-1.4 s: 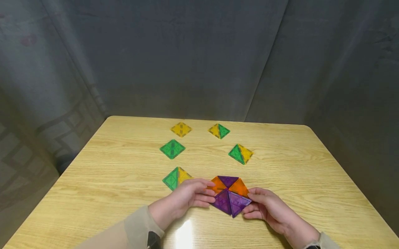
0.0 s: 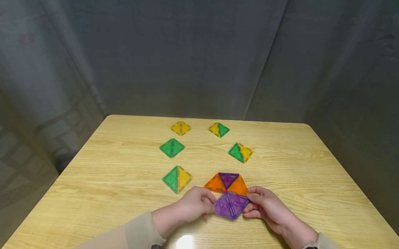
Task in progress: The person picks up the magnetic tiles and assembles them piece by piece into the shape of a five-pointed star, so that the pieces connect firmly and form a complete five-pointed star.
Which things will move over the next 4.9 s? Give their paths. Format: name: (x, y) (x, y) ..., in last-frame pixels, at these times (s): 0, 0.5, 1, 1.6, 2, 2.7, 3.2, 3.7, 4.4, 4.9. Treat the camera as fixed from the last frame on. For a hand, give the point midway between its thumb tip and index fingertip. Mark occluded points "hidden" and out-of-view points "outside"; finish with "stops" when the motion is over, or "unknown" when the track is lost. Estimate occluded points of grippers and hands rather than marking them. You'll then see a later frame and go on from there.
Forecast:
purple and orange magnetic tile assembly: (228, 194) (227, 192) (229, 198) (230, 207) (230, 207) (229, 205) (228, 203) (227, 199) stops
left hand: (218, 211) (216, 205) (210, 194) (213, 189) (214, 193) (213, 194) (212, 192) stops
right hand: (248, 196) (247, 196) (247, 196) (246, 196) (246, 193) (248, 201) (248, 209) (247, 204) (247, 200) (246, 200)

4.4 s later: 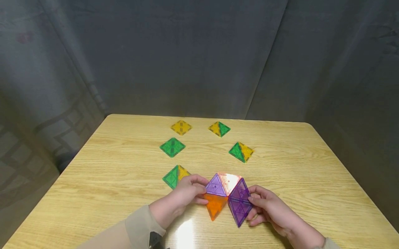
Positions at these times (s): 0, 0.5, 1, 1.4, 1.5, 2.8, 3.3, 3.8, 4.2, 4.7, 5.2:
green and yellow magnetic tile pair: (176, 176) (176, 176) (176, 176) (176, 176) (176, 176) (176, 176) (176, 176) (176, 176) (176, 176) (174, 183) (173, 189)
left hand: (210, 189) (211, 190) (212, 190) (213, 191) (213, 191) (193, 173) (157, 170) (160, 173) (159, 174) (164, 180) (167, 186)
right hand: (248, 200) (247, 199) (245, 200) (245, 201) (246, 201) (252, 183) (207, 167) (199, 172) (199, 174) (194, 179) (187, 185)

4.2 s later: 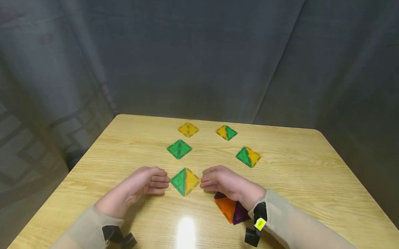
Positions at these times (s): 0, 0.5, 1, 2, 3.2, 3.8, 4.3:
green and yellow magnetic tile pair: (185, 181) (184, 186) (183, 192) (219, 168) (242, 178) stops
left hand: (166, 176) (171, 181) (174, 188) (206, 166) (232, 173) (233, 176) (232, 177)
right hand: (205, 177) (201, 182) (194, 188) (234, 170) (254, 178) (252, 180) (250, 180)

